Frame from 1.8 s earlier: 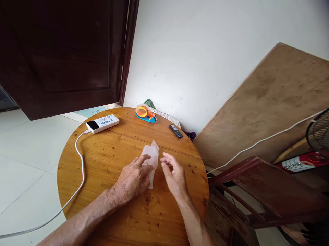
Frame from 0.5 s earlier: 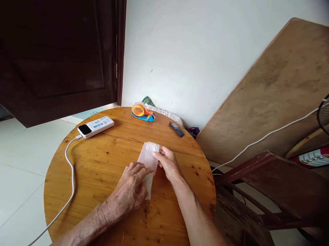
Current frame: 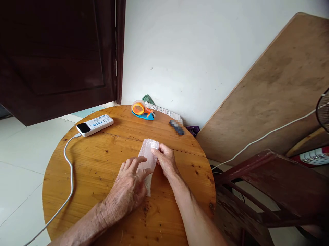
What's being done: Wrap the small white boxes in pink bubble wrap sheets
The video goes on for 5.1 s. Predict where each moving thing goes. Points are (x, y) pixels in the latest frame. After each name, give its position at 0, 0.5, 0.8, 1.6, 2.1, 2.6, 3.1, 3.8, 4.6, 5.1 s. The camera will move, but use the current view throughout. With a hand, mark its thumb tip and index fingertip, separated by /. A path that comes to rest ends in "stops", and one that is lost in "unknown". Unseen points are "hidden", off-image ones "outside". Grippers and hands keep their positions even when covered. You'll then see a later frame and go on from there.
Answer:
pink bubble wrap sheet: (148, 161) (147, 161) (145, 159) (143, 166) (143, 182) (143, 180) (141, 178) (142, 176) stops
small white printed box: hidden hidden hidden hidden hidden hidden (141, 185) (142, 178) (143, 177) (143, 175)
left hand: (137, 183)/(152, 172) (140, 182)/(151, 175) (139, 178)/(151, 171) (137, 173)/(136, 163) (139, 178)/(140, 174) (141, 183)/(143, 174) (142, 171)/(136, 177) (139, 177)/(139, 157) (141, 173)/(141, 158) (141, 173)/(141, 154)
right hand: (152, 149)/(153, 149) (152, 148)/(153, 147) (151, 147)/(152, 148) (149, 162)/(151, 163) (150, 189)/(146, 190) (150, 184)/(147, 187) (141, 177)/(145, 159) (146, 163)/(144, 156) (148, 160)/(147, 154) (146, 157)/(144, 156)

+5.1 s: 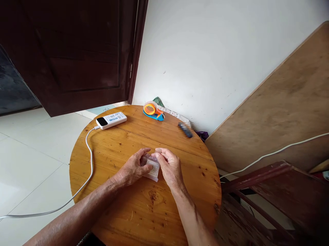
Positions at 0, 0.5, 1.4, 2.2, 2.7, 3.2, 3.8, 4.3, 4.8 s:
left hand: (151, 167)/(151, 150) (150, 165)/(151, 151) (151, 165)/(153, 152) (151, 165)/(154, 159) stops
right hand: (157, 152)/(155, 152) (157, 154)/(154, 153) (157, 154)/(158, 156) (158, 154)/(158, 162) (157, 155)/(158, 163) (157, 155)/(156, 162) (162, 151)/(159, 159) stops

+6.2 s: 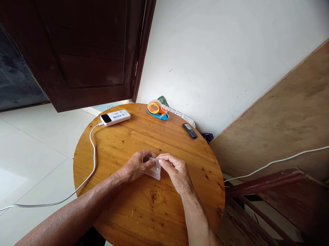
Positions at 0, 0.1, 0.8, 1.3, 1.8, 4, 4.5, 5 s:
left hand: (156, 162)/(156, 159) (157, 162)/(156, 160) (155, 163)/(156, 160) (156, 163)/(155, 160) (156, 163)/(155, 159) (149, 158)/(150, 148) (148, 159)/(149, 148) (147, 157)/(148, 146)
right hand: (159, 159)/(156, 162) (159, 161)/(155, 164) (159, 169)/(152, 170) (158, 163)/(158, 156) (156, 166)/(156, 156) unknown

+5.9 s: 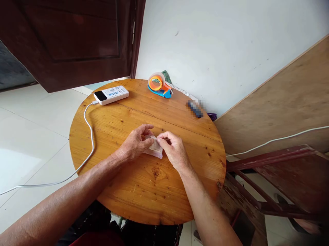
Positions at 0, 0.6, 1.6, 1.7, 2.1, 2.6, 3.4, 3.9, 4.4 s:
pink bubble wrap sheet: (154, 147) (154, 147) (153, 146) (153, 146) (154, 146) (156, 148) (160, 147) stops
small white printed box: (155, 146) (156, 146) (155, 146) (155, 146) (156, 146) (157, 149) (159, 152) stops
left hand: (155, 141)/(154, 128) (155, 141)/(155, 130) (144, 136)/(147, 126) (146, 137)/(149, 127) (147, 137)/(151, 129) (156, 145)/(156, 132) unknown
right hand: (158, 138)/(158, 142) (163, 140)/(162, 141) (158, 152)/(159, 143) (159, 149)/(159, 145) (164, 142)/(163, 145) (168, 140)/(167, 142) (178, 137)/(176, 138) (174, 138)/(174, 129) (171, 137)/(173, 131)

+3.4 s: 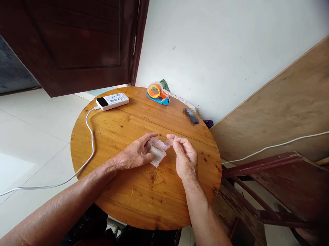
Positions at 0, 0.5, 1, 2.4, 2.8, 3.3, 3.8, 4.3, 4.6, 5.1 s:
pink bubble wrap sheet: (157, 151) (157, 150) (158, 150) (153, 165) (160, 157) (161, 150) (161, 149) (163, 149) (161, 149) (159, 143)
small white printed box: (156, 156) (156, 155) (157, 156) hidden (152, 166) (153, 163) (153, 158) stops
right hand: (174, 141)/(172, 142) (170, 142)/(170, 134) (168, 141)/(170, 136) (160, 146)/(166, 146) (176, 139)/(175, 147) (184, 138)/(183, 143) (172, 140)/(172, 140) (171, 141)/(167, 138) (172, 142)/(166, 139) (180, 137)/(175, 141)

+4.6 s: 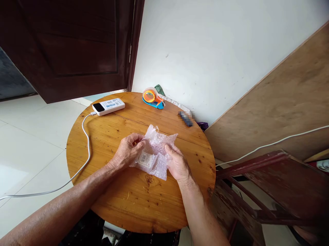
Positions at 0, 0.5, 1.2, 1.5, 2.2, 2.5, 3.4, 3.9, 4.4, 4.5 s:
pink bubble wrap sheet: (155, 151) (153, 146) (152, 142) (153, 145) (147, 160) stops
small white printed box: (146, 159) (148, 159) (149, 154) (149, 155) (149, 155) (149, 155) (187, 159) (190, 157) stops
left hand: (148, 142)/(145, 142) (136, 130)/(134, 137) (134, 136)/(132, 127) (137, 137)/(141, 133) (135, 168)/(132, 173) (141, 164)/(149, 142) (146, 175)/(150, 150) (146, 178)/(150, 154) (153, 159)/(155, 144) (155, 150)/(156, 139)
right hand: (165, 144)/(160, 141) (173, 139)/(169, 143) (170, 144)/(173, 138) (176, 142)/(178, 137) (160, 177)/(159, 182) (157, 163)/(157, 151) (183, 158)/(182, 149) (155, 142)/(153, 135) (158, 142)/(157, 134) (158, 142)/(157, 134)

